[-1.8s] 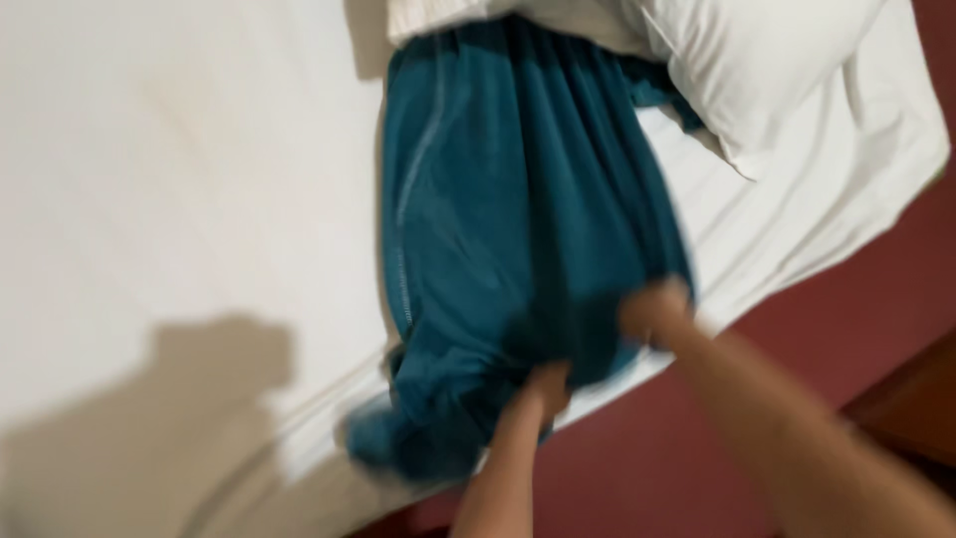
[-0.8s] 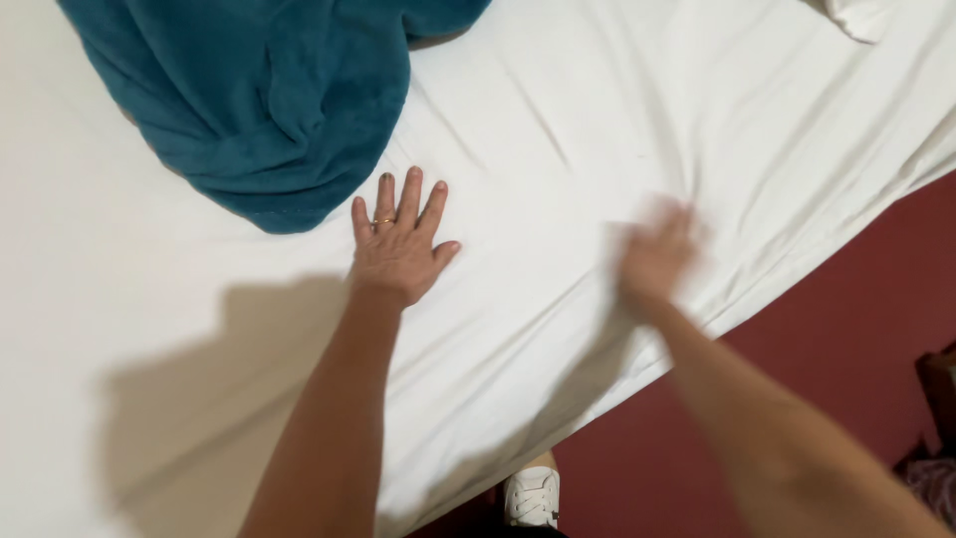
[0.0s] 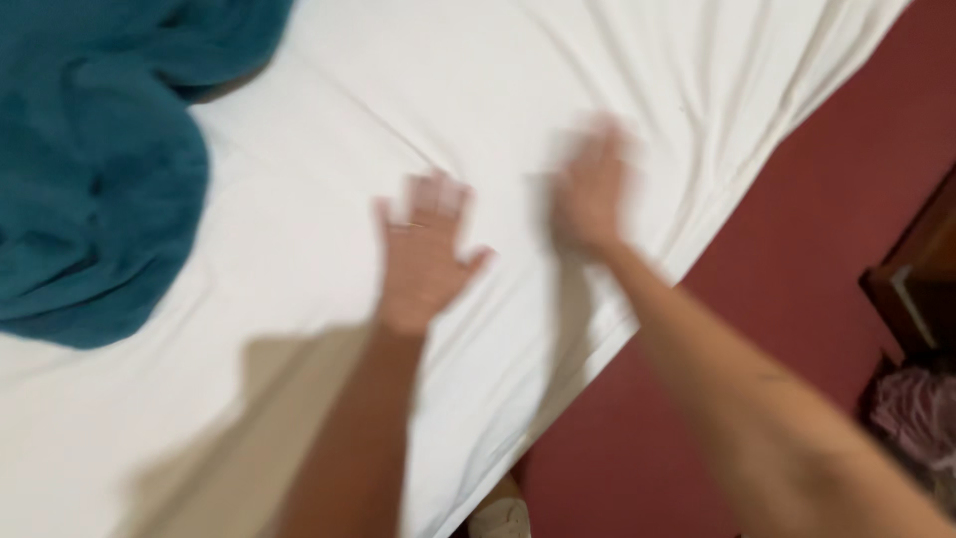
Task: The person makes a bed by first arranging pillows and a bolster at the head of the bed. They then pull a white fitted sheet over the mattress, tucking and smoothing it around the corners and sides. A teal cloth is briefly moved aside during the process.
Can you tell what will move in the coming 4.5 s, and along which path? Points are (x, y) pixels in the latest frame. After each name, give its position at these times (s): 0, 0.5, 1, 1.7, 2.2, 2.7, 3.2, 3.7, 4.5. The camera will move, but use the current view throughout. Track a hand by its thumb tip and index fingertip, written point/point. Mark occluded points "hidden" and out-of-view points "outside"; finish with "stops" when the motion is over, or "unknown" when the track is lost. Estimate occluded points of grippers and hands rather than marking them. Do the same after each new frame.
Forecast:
white fitted sheet: (388, 194) (375, 219) (345, 238) (374, 80) (374, 80) (374, 80) (374, 80) (374, 80) (326, 229)
left hand: (490, 255)/(460, 190) (545, 372)/(519, 323) (541, 398)/(584, 324) (661, 334)/(646, 316) (760, 210)/(723, 191) outside outside outside (500, 407)/(500, 428)
right hand: (565, 180)/(595, 139) (614, 281)/(614, 295) (587, 320)/(564, 328) (708, 301)/(709, 294) (904, 168)/(859, 176) outside outside outside (532, 311)/(511, 306)

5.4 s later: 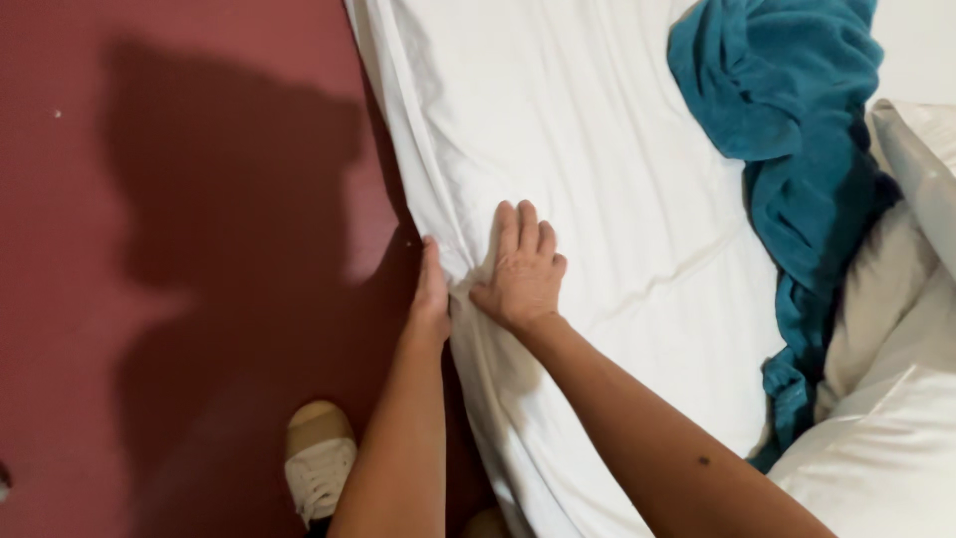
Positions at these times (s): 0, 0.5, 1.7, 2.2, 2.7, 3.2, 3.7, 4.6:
white fitted sheet: (612, 209) (658, 197) (739, 108) (752, 115) (762, 143) (749, 148) (751, 172) (768, 193)
green mattress: hidden hidden (697, 236) (691, 212) (664, 240) (680, 309) (679, 319) (673, 311)
left hand: (425, 241)/(431, 249) (501, 243)/(512, 252) (896, 260)/(895, 255) (884, 262)/(886, 245) (822, 313)/(837, 272) (769, 286)/(742, 254) (758, 287)/(758, 245) (758, 273)/(768, 242)
right hand: (476, 291)/(506, 199) (502, 329)/(570, 215) (834, 316)/(943, 252) (878, 309)/outside (773, 318)/(822, 295) (777, 310)/(872, 292) (779, 294)/(896, 288) (735, 354)/(797, 350)

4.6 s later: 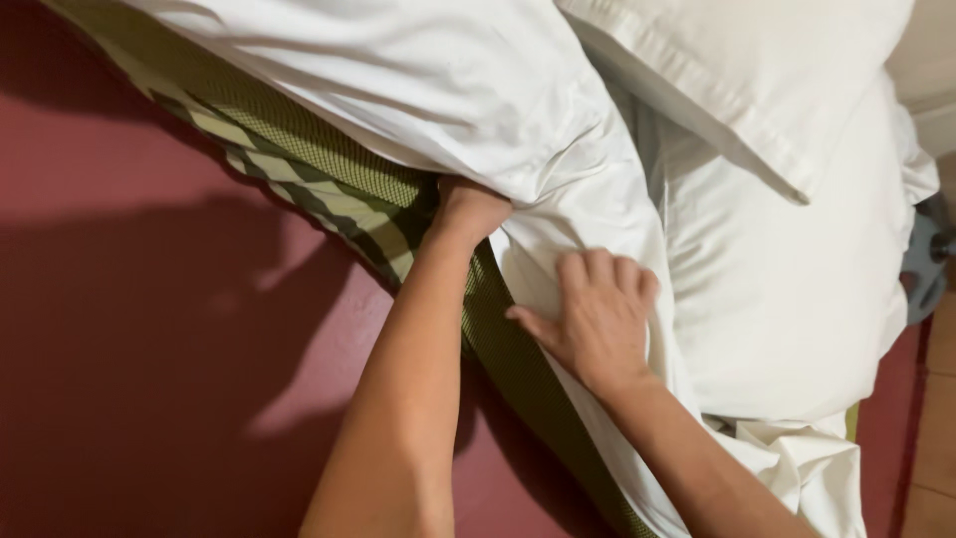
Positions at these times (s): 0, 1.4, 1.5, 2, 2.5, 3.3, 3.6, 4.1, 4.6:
white fitted sheet: (463, 105) (435, 126) (422, 126) (346, 119) (273, 218) (302, 295) (315, 283) (283, 194) (283, 194)
green mattress: (478, 276) (456, 305) (456, 321) (438, 345) outside (654, 510) stops
left hand: (507, 194)/(497, 153) (458, 219)/(453, 195) (446, 245)/(444, 237) (490, 236)/(399, 245) (394, 257)/(297, 310) (276, 471)/(216, 437) (249, 504)/(241, 466) (503, 401)/(457, 409) (723, 394)/(626, 347)
right hand: (522, 320)/(564, 276) (541, 204)/(592, 145) (539, 203)/(590, 146) (521, 227)/(561, 164) (428, 354)/(450, 246) (371, 509)/(355, 442) outside/(366, 530) (591, 468)/(564, 397) (832, 473)/(793, 385)

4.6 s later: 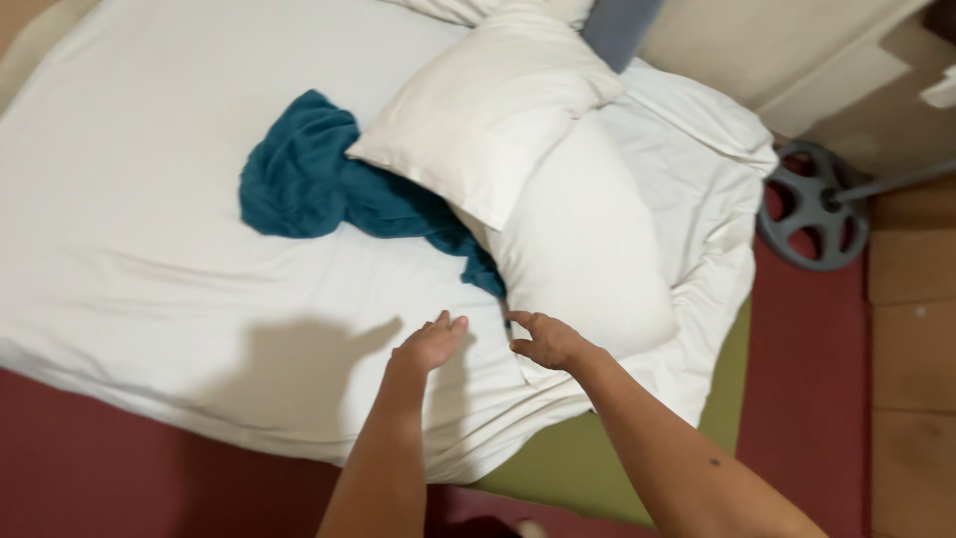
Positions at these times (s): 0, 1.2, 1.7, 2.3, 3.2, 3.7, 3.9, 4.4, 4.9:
white fitted sheet: (329, 262) (329, 262) (329, 262) (508, 378) (501, 398) (534, 403) (540, 404) (540, 385) (544, 395)
left hand: (464, 320)/(445, 311) (624, 330)/(595, 350) (638, 348)/(619, 353) (635, 428)/(621, 425) (616, 456)/(605, 459) (589, 429)/(588, 415) (584, 424)/(582, 402) (588, 368)/(578, 369) (600, 386)/(595, 380)
right hand: (515, 346)/(514, 313) (712, 356)/(698, 334) (748, 349)/(733, 338) (652, 417)/(639, 389) (630, 427)/(612, 394) (639, 411)/(630, 412) (650, 434)/(633, 432) (626, 351)/(619, 345) (638, 388)/(625, 365)

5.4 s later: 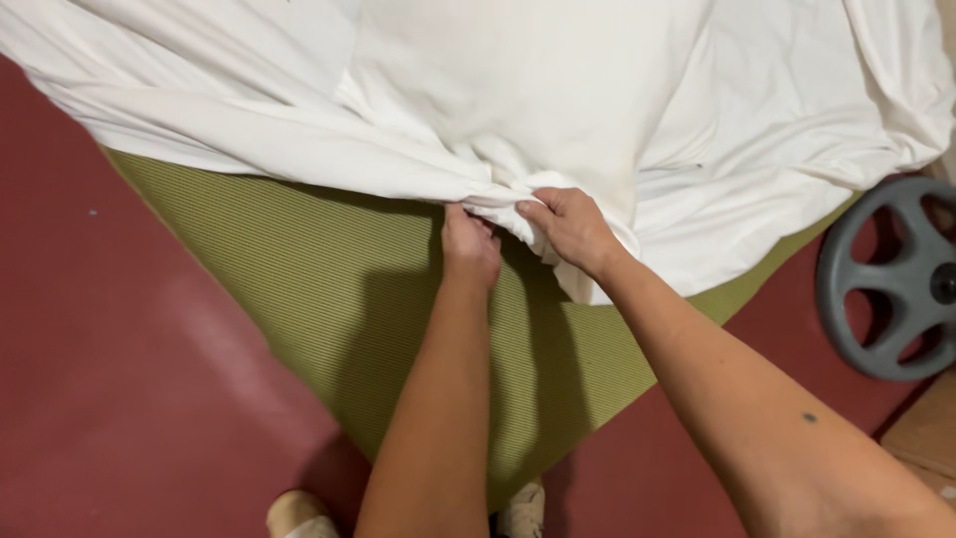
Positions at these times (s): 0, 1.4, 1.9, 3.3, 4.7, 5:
white fitted sheet: (344, 142) (509, 293) (479, 313) (508, 301) (290, 122) outside
green mattress: (433, 321) (433, 321) (433, 321) hidden (418, 342) (452, 275)
left hand: (451, 196)/(474, 193) (408, 499)/(409, 491) (404, 505)/(366, 492) (404, 471)/(397, 460) (545, 411)/(528, 352) (646, 269)/(584, 218)
right hand: (521, 205)/(521, 209) (449, 524)/(439, 516) (507, 525)/(489, 519) (485, 468)/(476, 467) (655, 384)/(636, 353) (761, 272)/(708, 260)

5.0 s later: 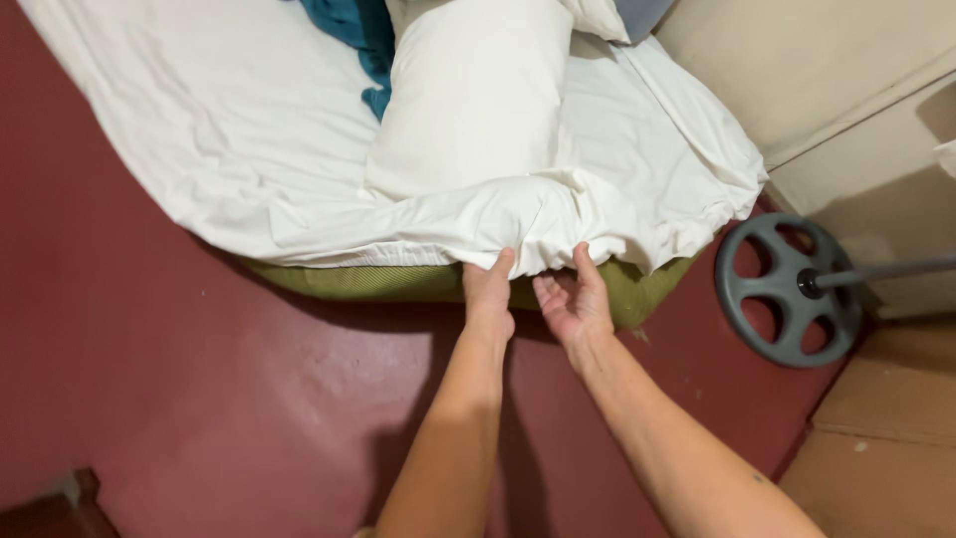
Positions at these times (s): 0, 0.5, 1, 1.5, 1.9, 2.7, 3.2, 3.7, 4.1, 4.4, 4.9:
white fitted sheet: (329, 157) (349, 90) (378, 89) (373, 88) (381, 99) (363, 115) (364, 113) (367, 135) (377, 128) (365, 135) (355, 139)
green mattress: (433, 284) (445, 213) (457, 203) (448, 208) (437, 235) (476, 230) (472, 233) (469, 251) (474, 244) (461, 243) (453, 273)
left hand: (513, 249)/(489, 236) (499, 184)/(506, 148) (507, 207)/(510, 139) (502, 198)/(503, 140) (499, 190)/(492, 172) (489, 156)/(493, 119) (485, 168)/(487, 163) (500, 203)/(490, 188) (484, 199)/(479, 199) (479, 187)/(476, 192) (447, 214)/(436, 218)
right hand: (579, 249)/(567, 254) (556, 156)/(572, 141) (531, 149)/(552, 133) (528, 130)/(523, 123) (504, 174)/(501, 181) (522, 182)/(532, 172) (511, 186)/(545, 131) (548, 173)/(560, 164) (525, 212)/(540, 219) (488, 240)/(501, 208) (488, 257)/(501, 239)

